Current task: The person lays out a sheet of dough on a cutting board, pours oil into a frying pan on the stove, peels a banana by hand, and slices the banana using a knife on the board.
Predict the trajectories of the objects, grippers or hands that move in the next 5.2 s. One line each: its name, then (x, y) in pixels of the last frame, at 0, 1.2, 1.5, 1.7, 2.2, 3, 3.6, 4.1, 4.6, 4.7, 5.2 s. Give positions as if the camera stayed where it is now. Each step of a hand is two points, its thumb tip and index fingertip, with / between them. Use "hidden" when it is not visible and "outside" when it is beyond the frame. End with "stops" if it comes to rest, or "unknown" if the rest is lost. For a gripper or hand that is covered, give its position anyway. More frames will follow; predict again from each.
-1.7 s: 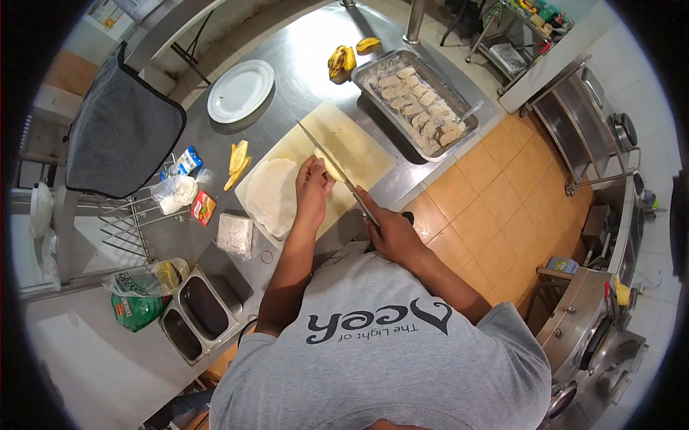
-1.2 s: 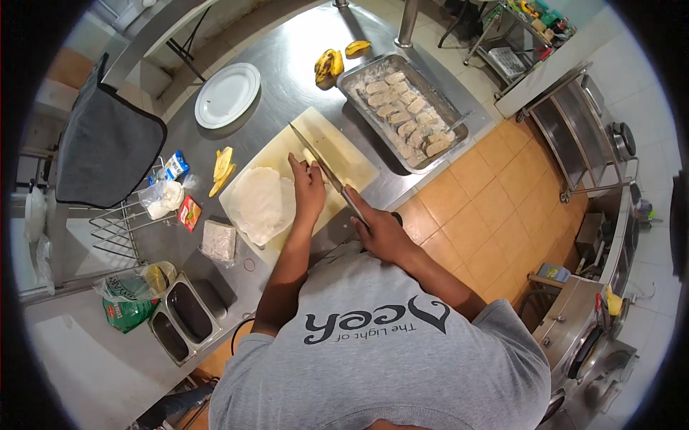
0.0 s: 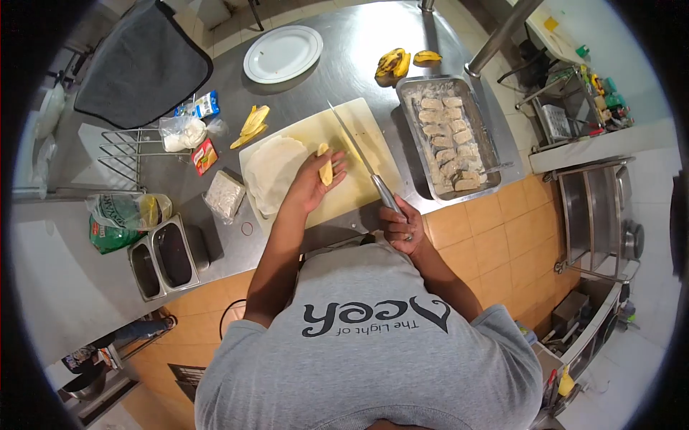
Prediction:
large steel kitchen knife: (366, 163) (392, 163) (386, 168) (386, 170) (395, 172) (369, 175) (356, 196) (357, 195) (355, 193) (354, 194) (350, 187)
peeled banana piece: (325, 166) (334, 151) (325, 156) (325, 154) (337, 170) (333, 179) (332, 180) (333, 181) (333, 181) (333, 181) (328, 186)
left hand: (326, 152)/(331, 151) (345, 150)/(343, 146) (331, 154)/(329, 150) (330, 152)/(327, 146) (341, 165)/(339, 158) (331, 188)/(328, 174) (338, 186)/(329, 175) (338, 187)/(329, 177) (338, 187)/(329, 178) (339, 187)/(329, 178) (332, 191)/(325, 180)
right hand: (397, 195)/(388, 198) (402, 206)/(403, 180) (400, 211)/(398, 185) (402, 212)/(400, 186) (411, 212)/(408, 185) (397, 229)/(396, 193) (390, 244)/(381, 212) (388, 243)/(381, 211) (388, 244)/(381, 212) (389, 244)/(381, 212) (386, 240)/(377, 208)

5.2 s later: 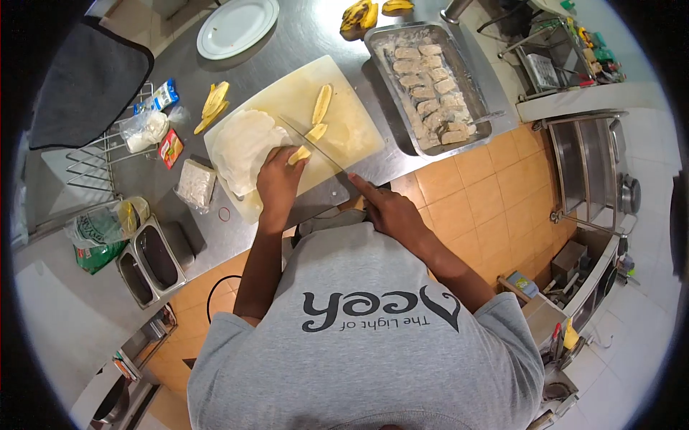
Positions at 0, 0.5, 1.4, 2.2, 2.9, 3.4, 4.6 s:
large steel kitchen knife: (323, 154) (344, 147) (406, 187) (387, 159) (373, 139) (362, 146) (362, 144)
peeled banana piece: (299, 155) (290, 122) (284, 80) (285, 108) (281, 101) stops
peeled banana piece: (322, 104) (322, 104) (322, 104) (323, 116) (325, 127) stops
left hand: (304, 160)/(296, 149) (292, 127)/(284, 116) (286, 82)/(296, 80) (306, 109)/(294, 90) (321, 142)/(311, 117) stops
right hand: (371, 206)/(356, 172) (385, 204)/(376, 169) (408, 236)/(416, 203) (419, 188)/(424, 151) (414, 187)/(405, 153) (406, 194)/(395, 161) (404, 192)/(393, 159)

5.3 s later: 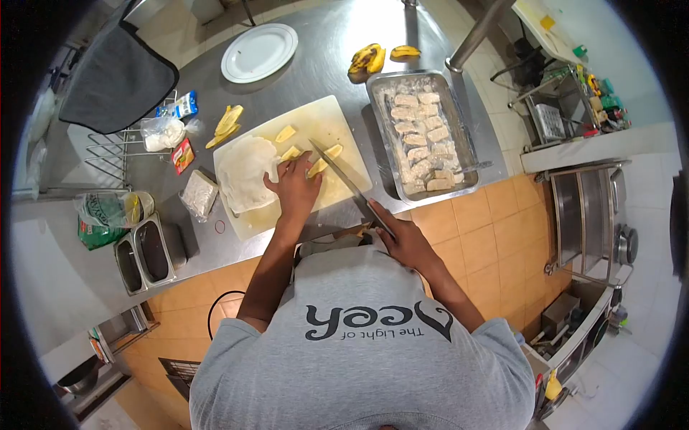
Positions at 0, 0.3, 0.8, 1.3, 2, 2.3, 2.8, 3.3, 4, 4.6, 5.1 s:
large steel kitchen knife: (349, 184) (348, 179) (339, 191) (387, 170) (353, 175) (347, 167) (344, 154) (332, 137) (334, 139) stops
round white dough sheet: (245, 172) (245, 172) (245, 172) (245, 172) (245, 172) (245, 172) (250, 169) (257, 166) (260, 169) (258, 170) (256, 172)
peeled banana piece: (319, 167) (303, 174) hidden hidden (303, 169) stops
peeled banana piece: (333, 152) (333, 152) (340, 171) (346, 187) (310, 182) (309, 185) (311, 189) stops
left hand: (317, 178)/(308, 154) (308, 183)/(291, 156) (275, 154)/(296, 152) (339, 196)/(344, 176) (310, 193)/(305, 181) (309, 195)/(301, 184) (295, 199)/(286, 186) (270, 193)/(262, 180) (264, 188)/(259, 164) (261, 208)/(257, 194) (258, 215)/(258, 209)
right hand: (379, 231)/(374, 198) (382, 235)/(377, 200) (385, 245)/(377, 213) (402, 228)/(407, 195) (383, 230)/(381, 198) (377, 221)/(375, 189) (355, 197)/(353, 167) (344, 191)/(340, 161) (348, 185)/(349, 157) (319, 203)/(319, 182) (313, 201)/(312, 183)

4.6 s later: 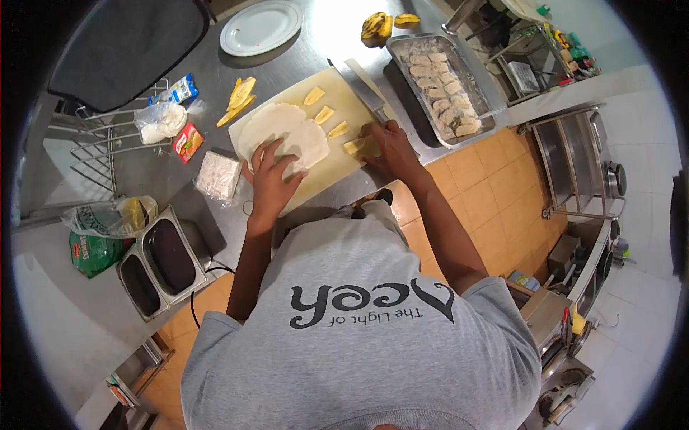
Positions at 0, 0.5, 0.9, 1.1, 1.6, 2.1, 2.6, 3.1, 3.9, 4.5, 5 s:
large steel kitchen knife: (369, 99) (369, 99) (369, 99) (369, 99) (369, 99) (369, 99) (369, 99) (369, 99) (370, 102) (381, 98) (398, 119)
peeled banana piece: (353, 145) (354, 149) (341, 153) (337, 151) (323, 158) (321, 168) (319, 164) (318, 163) (321, 164) (322, 164) (380, 136)
left hand: (301, 174)/(295, 159) (299, 182)/(297, 176) (311, 187)/(313, 171) (313, 184)/(314, 166) (316, 190)/(317, 175) (315, 189)/(311, 173) (314, 173)/(310, 152) (310, 168)/(309, 147) (317, 174)/(310, 161) (328, 173)/(317, 159) (358, 153)/(351, 137)
right hand: (366, 157)/(366, 134) (359, 156)/(359, 136) (348, 161)/(350, 140) (342, 159)/(344, 138) (329, 165)/(323, 146) (330, 175)/(314, 155) (330, 168)/(313, 147) (330, 169)/(325, 158) (386, 137)/(389, 114) (397, 146)/(404, 123) (424, 165)/(422, 139)

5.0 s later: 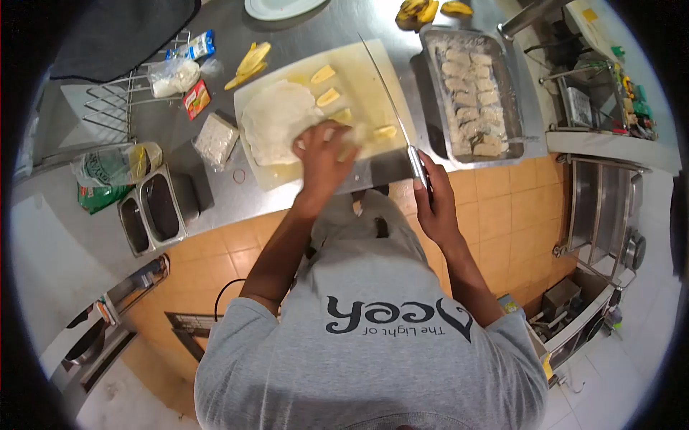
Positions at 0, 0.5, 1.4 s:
large steel kitchen knife: (401, 124) (311, 165) (303, 171)
left hand: (352, 148)/(347, 129) (288, 150)/(283, 125) (300, 152)/(292, 120)
right hand: (414, 183)/(420, 154) (325, 228)/(327, 197) (310, 227)/(315, 196)

